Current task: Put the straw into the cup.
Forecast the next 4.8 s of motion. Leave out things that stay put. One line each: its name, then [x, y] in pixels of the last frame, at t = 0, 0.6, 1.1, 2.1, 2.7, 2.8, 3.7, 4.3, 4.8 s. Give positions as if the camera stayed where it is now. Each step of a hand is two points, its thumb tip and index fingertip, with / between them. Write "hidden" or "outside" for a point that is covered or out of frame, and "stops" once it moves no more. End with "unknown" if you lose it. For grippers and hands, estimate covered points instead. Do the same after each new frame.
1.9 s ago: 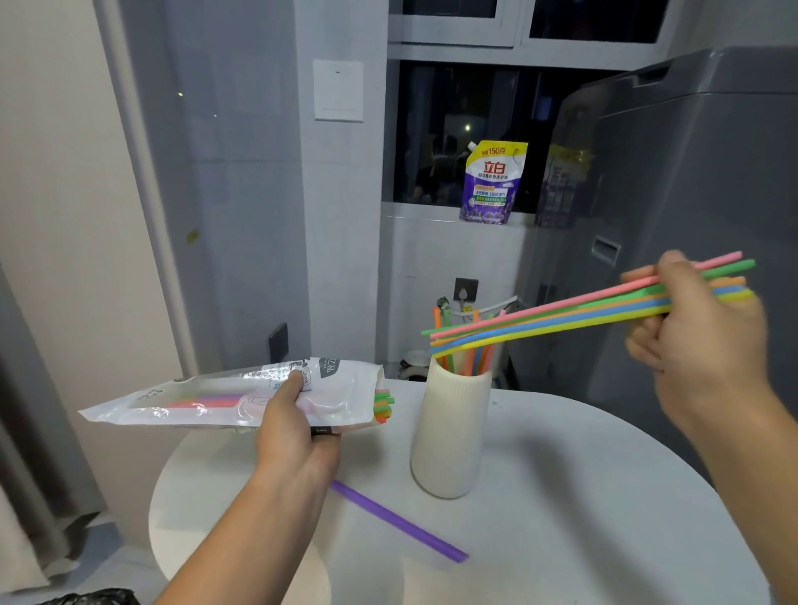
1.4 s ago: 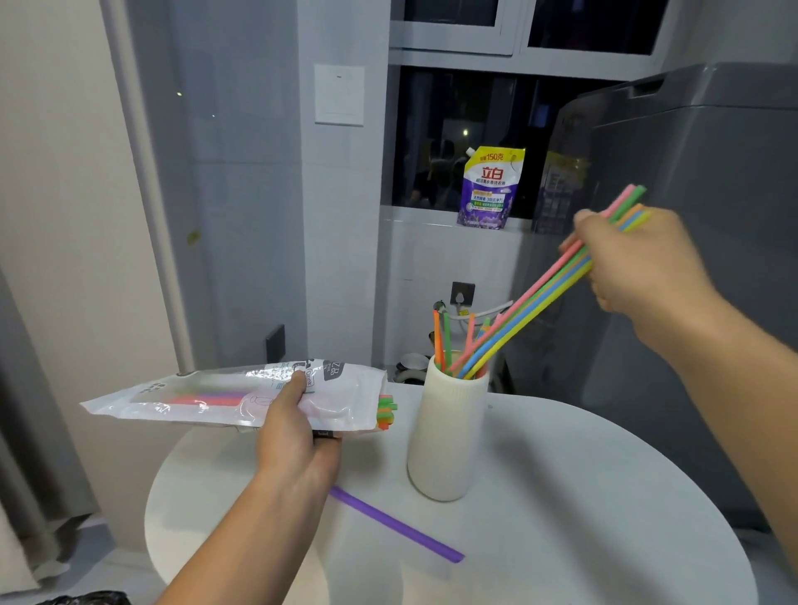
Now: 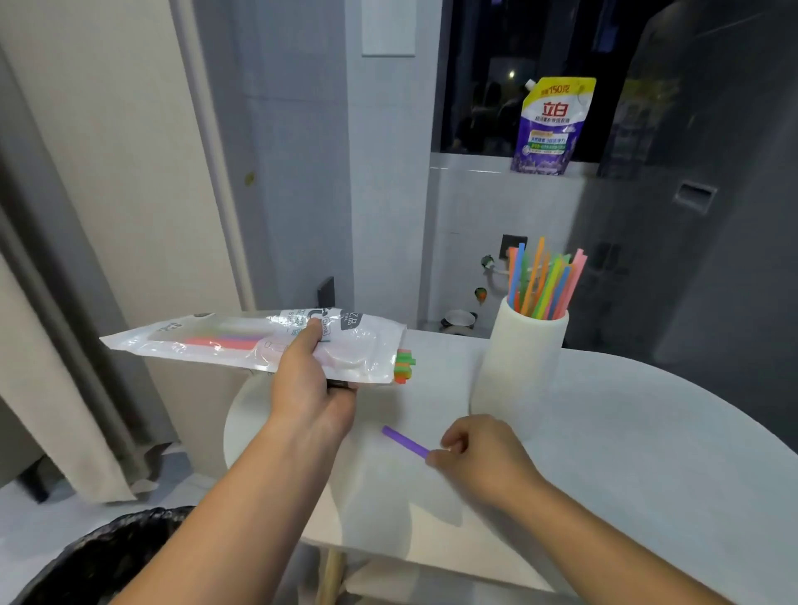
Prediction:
plastic straw packet: [268, 344] [271, 337] [319, 336] [328, 336] [322, 299] [330, 274] [327, 318] [308, 331] [312, 334]
thick purple straw: [428, 454] [493, 396] [674, 229] [563, 303] hidden hidden hidden hidden hidden
bunch of pink, purple and green straws: hidden hidden hidden hidden hidden hidden [488, 357] [487, 315] [655, 252]
left hand: [329, 314]/[327, 308] [332, 310]/[335, 303] [378, 310]/[380, 300] [389, 313]/[385, 303] [397, 285]/[398, 277] [417, 283]/[409, 274] [395, 297]/[390, 288] [367, 302]/[374, 294] [371, 307]/[374, 299]
right hand: [428, 452]/[442, 453] [462, 369]/[470, 381] [662, 231]/[662, 235] [574, 281]/[562, 264] [523, 332]/[478, 384] [518, 340]/[474, 386] [501, 332]/[492, 365] [569, 276]/[568, 304] [753, 186]/[748, 216]

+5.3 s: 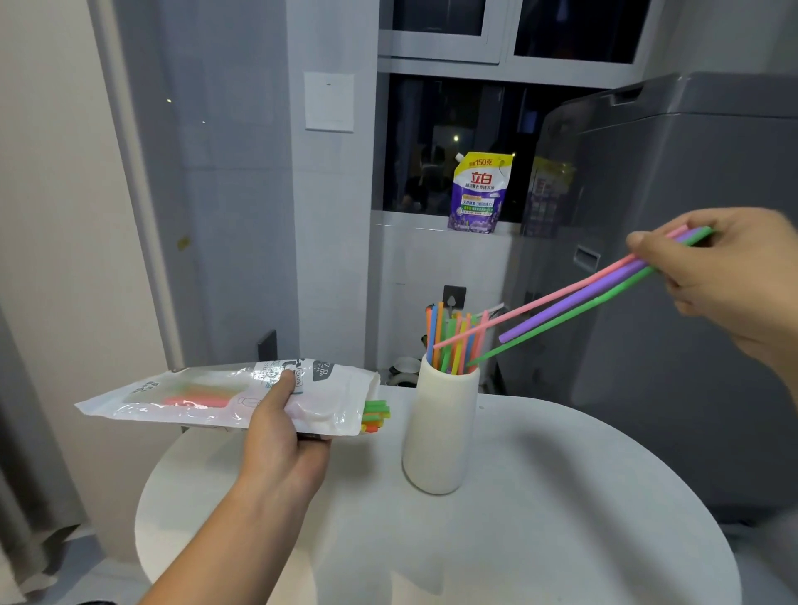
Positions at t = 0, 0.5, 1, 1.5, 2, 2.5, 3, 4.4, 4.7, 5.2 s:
plastic straw packet: [242, 395] [243, 395] [244, 395] [244, 396] [246, 396] [246, 395] [248, 395] [248, 380] [256, 336] [239, 368]
bunch of pink, purple and green straws: [574, 301] [520, 294] [537, 296] [538, 298] [521, 304] [481, 320] [478, 334] hidden hidden hidden
left hand: [301, 366]/[307, 357] [303, 365]/[303, 357] [303, 366]/[304, 356] [303, 366]/[302, 356] [305, 368]/[304, 360] [304, 364]/[306, 356] [306, 368]/[309, 357] [303, 351]/[314, 343] [340, 349]/[336, 337] [309, 356]/[306, 344]
right hand: [630, 226]/[632, 246] [547, 228]/[559, 248] [569, 225]/[585, 248] [574, 227]/[593, 250] [535, 242]/[551, 264] [486, 250]/[500, 271] [482, 265]/[505, 286] [429, 356]/[405, 389] [428, 393]/[376, 395] [411, 391]/[407, 431]

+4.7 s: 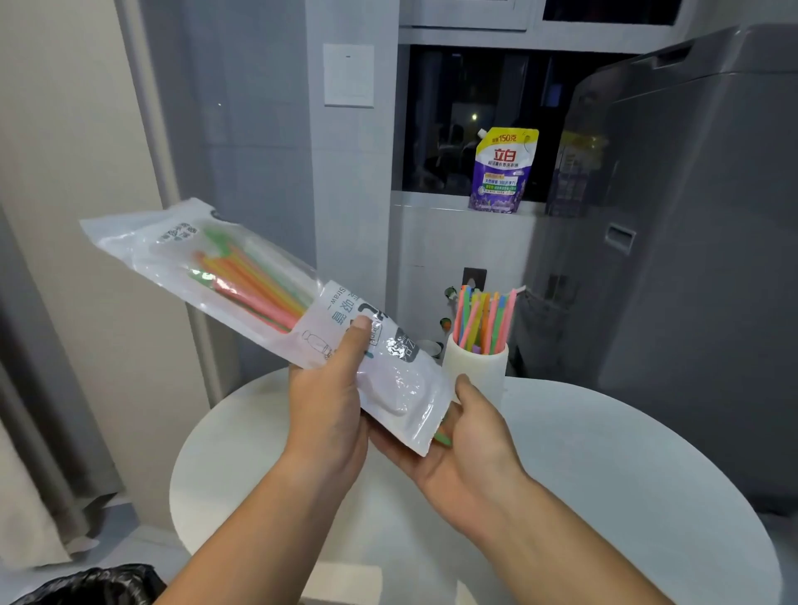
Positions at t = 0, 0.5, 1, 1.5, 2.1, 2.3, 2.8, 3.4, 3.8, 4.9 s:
plastic straw packet: [283, 312] [266, 345] [276, 364] [285, 370] [282, 372] [269, 371] [276, 371] [271, 371] [269, 373] [259, 369]
bunch of green and pink straws: hidden [426, 403] [422, 389] [427, 383] [429, 370] [423, 370] [426, 369] [421, 364] stops
left hand: [367, 326]/[362, 314] [335, 334]/[331, 321] [339, 344]/[339, 335] [343, 344]/[346, 336] [340, 351]/[341, 340] [330, 348]/[330, 337] [337, 344]/[335, 333] [331, 351]/[330, 341] [329, 354]/[329, 342] [318, 346]/[316, 335]
right hand: [457, 372]/[403, 373] [439, 370]/[435, 410] [428, 362]/[425, 384] [439, 370]/[430, 379] [470, 365]/[459, 366] [486, 365]/[473, 369] [459, 354]/[456, 361] [491, 346]/[488, 354] [486, 328]/[491, 347] [492, 331]/[491, 368]

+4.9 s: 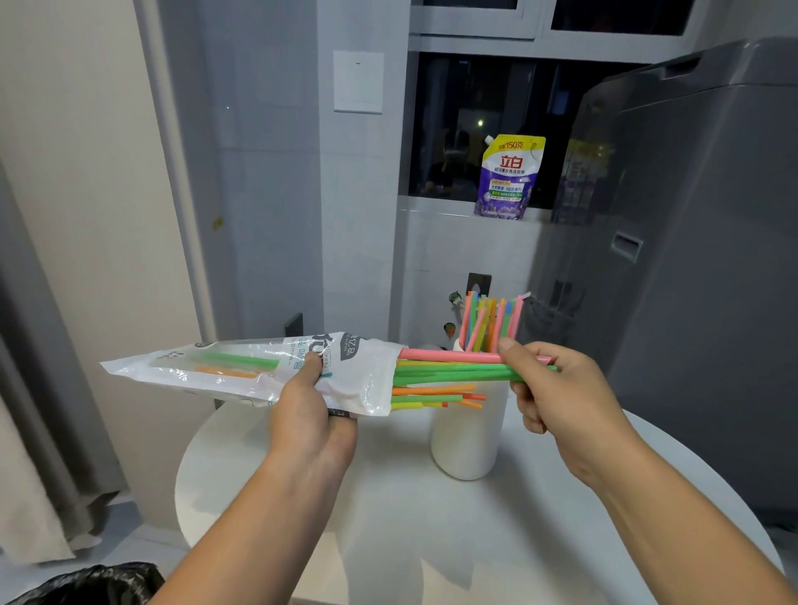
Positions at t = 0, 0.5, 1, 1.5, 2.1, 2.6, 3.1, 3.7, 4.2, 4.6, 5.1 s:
plastic straw packet: [267, 371] [272, 370] [278, 378] stops
bunch of green and pink straws: [424, 365] [423, 361] [536, 330] [633, 256] [632, 254] [654, 248] [631, 275] [618, 281] [598, 265] [565, 261] [570, 271]
thin pink straw: hidden hidden [526, 335] [612, 264] [618, 262] [632, 259] [619, 281] [609, 292] [585, 272] [546, 275] [554, 282]
left hand: [326, 349]/[323, 338] [331, 352]/[329, 343] [332, 360]/[331, 352] [331, 360]/[330, 354] [329, 357]/[329, 350] [331, 357]/[332, 348] stops
right hand: [500, 337]/[498, 375] [495, 322]/[500, 358] [608, 275]/[626, 306] [715, 164]/[718, 211] [694, 171]/[711, 211] [759, 163]/[769, 208] [722, 190]/[723, 239] [676, 205]/[697, 236] [626, 190]/[677, 218] [571, 187]/[617, 208] [582, 198]/[628, 228]

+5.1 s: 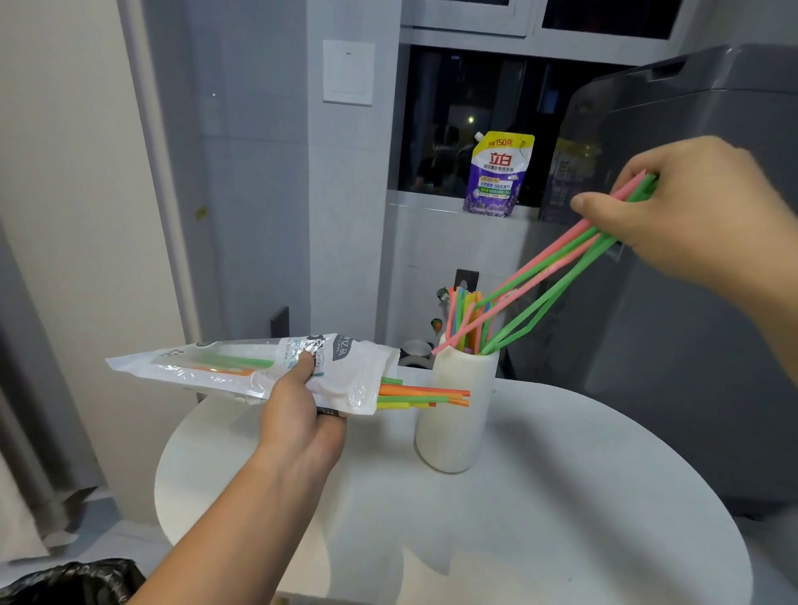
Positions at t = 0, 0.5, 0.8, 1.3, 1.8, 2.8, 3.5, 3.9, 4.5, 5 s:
bunch of green and pink straws: [555, 267] [547, 254] [550, 246] [528, 256] [507, 255] [485, 306] [484, 325] stops
thin pink straw: [539, 277] [533, 269] [532, 263] [512, 273] [492, 278] [472, 321] [463, 382] [441, 385] [462, 334] [551, 206]
right hand: [568, 194]/[611, 225] [546, 175]/[593, 197] [556, 166]/[610, 187] [526, 180]/[569, 198] [490, 187]/[529, 194] [466, 243]/[503, 247] [467, 299]/[476, 299] [464, 310]/[480, 305] [502, 252]/[504, 262] [634, 73]/[620, 77]

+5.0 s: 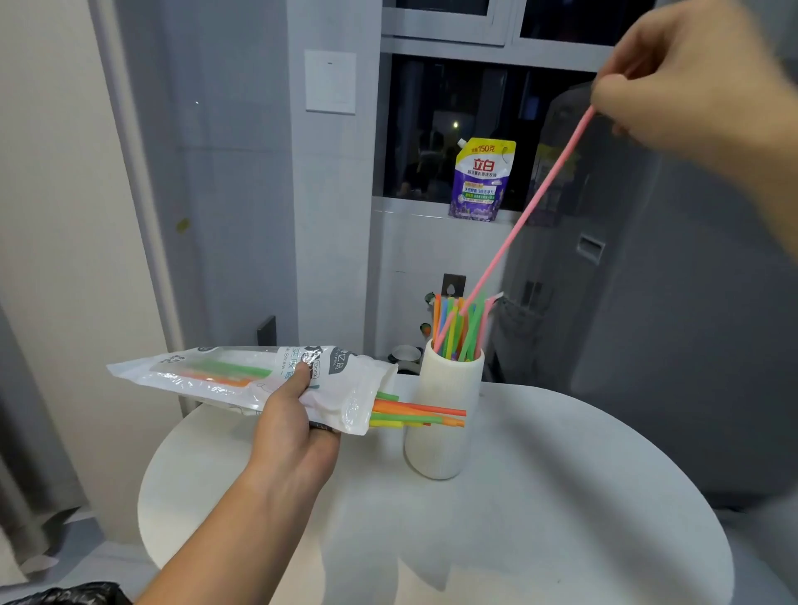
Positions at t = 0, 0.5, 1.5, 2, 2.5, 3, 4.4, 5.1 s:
thin pink straw: [521, 221] [492, 289] [481, 331] [481, 331] [481, 331] [481, 331] hidden hidden
bunch of orange and green straws: hidden hidden hidden hidden [391, 388] [396, 379] [468, 319] [572, 255]
left hand: [319, 360]/[320, 349] [318, 361]/[319, 350] [318, 362]/[320, 350] [312, 354]/[317, 345] [310, 351]/[312, 343] [319, 359]/[326, 350] [301, 359]/[307, 351] [307, 362]/[310, 357]
right hand: [601, 88]/[588, 92] [532, 185]/[521, 192] [475, 281]/[477, 286] [461, 336]/[460, 361] [431, 357]/[439, 390] [419, 358]/[418, 371] [517, 274]/[522, 295] [643, 175]/[637, 202]

